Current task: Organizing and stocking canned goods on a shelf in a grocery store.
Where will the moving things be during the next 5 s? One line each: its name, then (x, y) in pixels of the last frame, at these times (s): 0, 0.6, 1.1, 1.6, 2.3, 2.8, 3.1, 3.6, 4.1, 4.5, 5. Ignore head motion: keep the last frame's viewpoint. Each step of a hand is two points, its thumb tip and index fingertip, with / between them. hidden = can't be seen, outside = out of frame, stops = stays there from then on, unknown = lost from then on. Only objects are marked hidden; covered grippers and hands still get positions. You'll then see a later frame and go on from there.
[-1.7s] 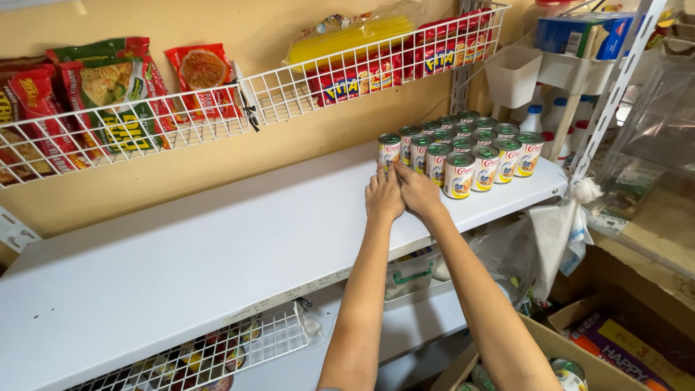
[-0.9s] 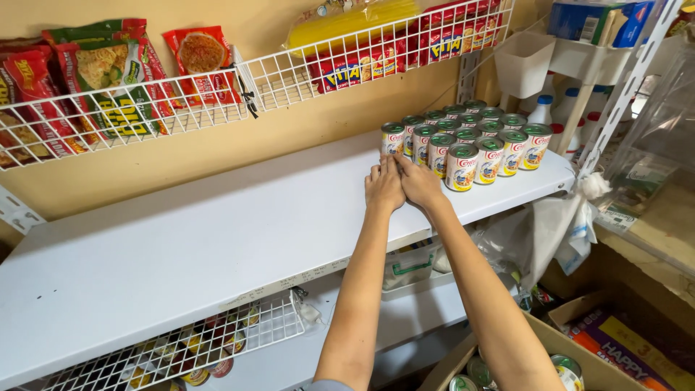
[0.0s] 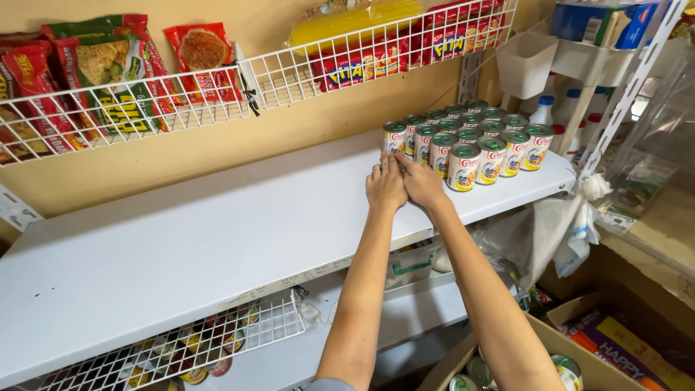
open cardboard box of cans: (532, 367) (532, 367) (532, 367) (532, 367) (532, 367) (532, 367) (532, 367) outside outside outside outside
left hand: (400, 179)/(389, 153) (401, 178)/(398, 148) (401, 177)/(395, 148) (402, 173)/(400, 161) (476, 281)/(481, 262) outside outside outside outside outside outside
right hand: (403, 167)/(397, 153) (405, 161)/(402, 157) (405, 160)/(401, 158) (409, 165)/(406, 161) (480, 275)/(477, 263) outside outside outside outside outside outside

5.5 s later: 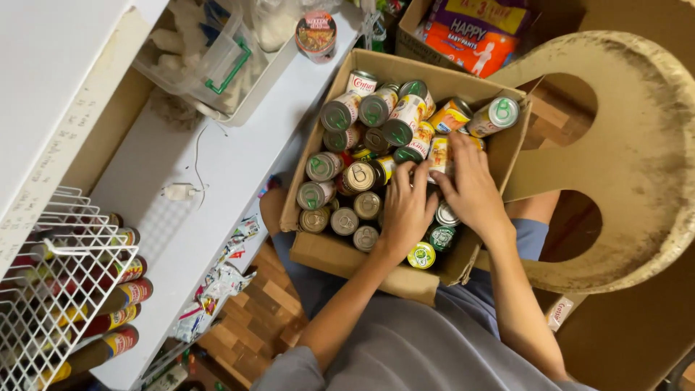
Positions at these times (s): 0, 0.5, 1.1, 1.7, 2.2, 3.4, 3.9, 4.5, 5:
white Century tuna can with green lid: (440, 157) (423, 198) (387, 226) (327, 281) (99, 361) outside outside outside outside
left hand: (435, 193)/(426, 161) (438, 222)/(418, 182) (372, 210)/(378, 192) (347, 272)/(324, 236) (151, 324)/(143, 224) outside outside outside outside
right hand: (434, 175)/(449, 133) (424, 193)/(430, 165) (410, 213)/(394, 203) (365, 247)/(346, 229) (227, 267)/(208, 181) outside outside outside outside

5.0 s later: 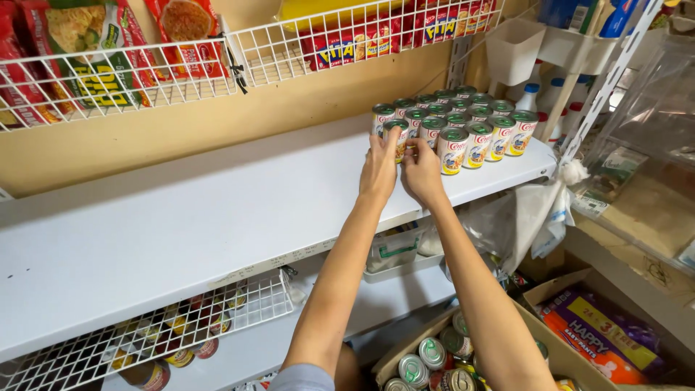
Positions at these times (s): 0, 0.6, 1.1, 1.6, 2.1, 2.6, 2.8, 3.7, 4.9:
left hand: (387, 156)/(396, 129) (390, 160)/(397, 126) (391, 160)/(403, 137) (392, 163)/(402, 138) (392, 162)/(402, 136) (394, 162)/(402, 134) (393, 162)/(402, 135) (534, 284)/(546, 271) outside
right hand: (409, 151)/(409, 142) (405, 155)/(405, 140) (405, 156)/(402, 144) (405, 161)/(399, 144) (403, 160)/(400, 143) (401, 159)/(400, 141) (401, 159)/(400, 144) (545, 297)/(538, 287) outside

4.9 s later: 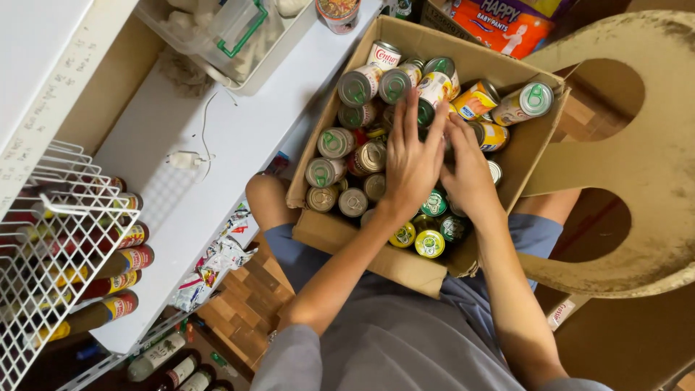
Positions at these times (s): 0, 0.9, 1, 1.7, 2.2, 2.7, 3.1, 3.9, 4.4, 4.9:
white Century tuna can with green lid: (446, 136) (430, 152) (427, 178) (309, 263) outside hidden outside outside outside outside
left hand: (438, 140)/(440, 103) (427, 180)/(443, 148) (429, 197)/(440, 161) (357, 264)/(315, 175) (103, 277)/(105, 128) unknown
right hand: (437, 166)/(442, 120) (456, 159)/(454, 133) (454, 163)/(452, 143) (386, 234)/(355, 162) (179, 242)/(173, 116) unknown

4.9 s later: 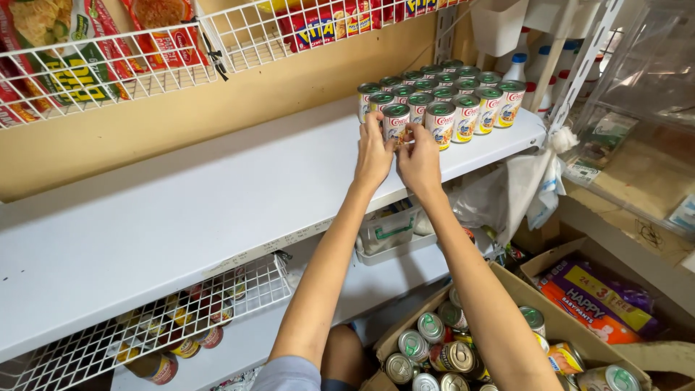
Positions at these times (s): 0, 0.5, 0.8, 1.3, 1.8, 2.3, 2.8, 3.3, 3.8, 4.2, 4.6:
white Century tuna can with green lid: (529, 352) (529, 352) (529, 352) (529, 352) (529, 352) (529, 352) (529, 352) (529, 352) (530, 358) (530, 360) (529, 368)
left hand: (393, 139)/(380, 115) (390, 141)/(380, 115) (392, 141)/(380, 114) (394, 142)/(382, 114) (397, 145)/(383, 115) (398, 142)/(389, 111) (496, 271)/(497, 249) (514, 351)/(519, 334) (531, 377)/(544, 352) (531, 378)/(545, 357) (532, 374)/(534, 352)
right hand: (403, 144)/(408, 125) (402, 147)/(405, 123) (402, 150)/(405, 123) (400, 148)/(406, 124) (402, 151)/(407, 124) (408, 146)/(411, 125) (508, 260)/(508, 253) (517, 354)/(522, 339) (536, 387)/(546, 344) (542, 386)/(548, 345) (535, 382)/(544, 348)

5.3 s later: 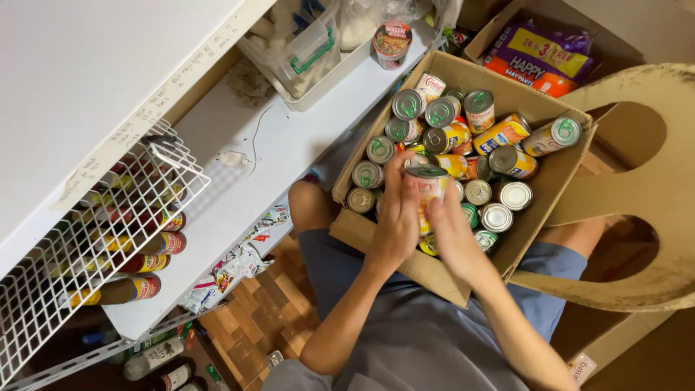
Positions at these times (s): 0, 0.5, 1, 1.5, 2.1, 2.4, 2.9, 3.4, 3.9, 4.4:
white Century tuna can with green lid: (425, 198) (411, 217) (353, 151) outside outside outside outside outside outside outside
left hand: (416, 181)/(418, 158) (411, 224)/(392, 181) (355, 183)/(323, 119) outside outside outside outside outside outside outside
right hand: (453, 188)/(424, 172) (439, 208)/(411, 193) (361, 173)/(360, 106) outside outside outside outside outside outside outside

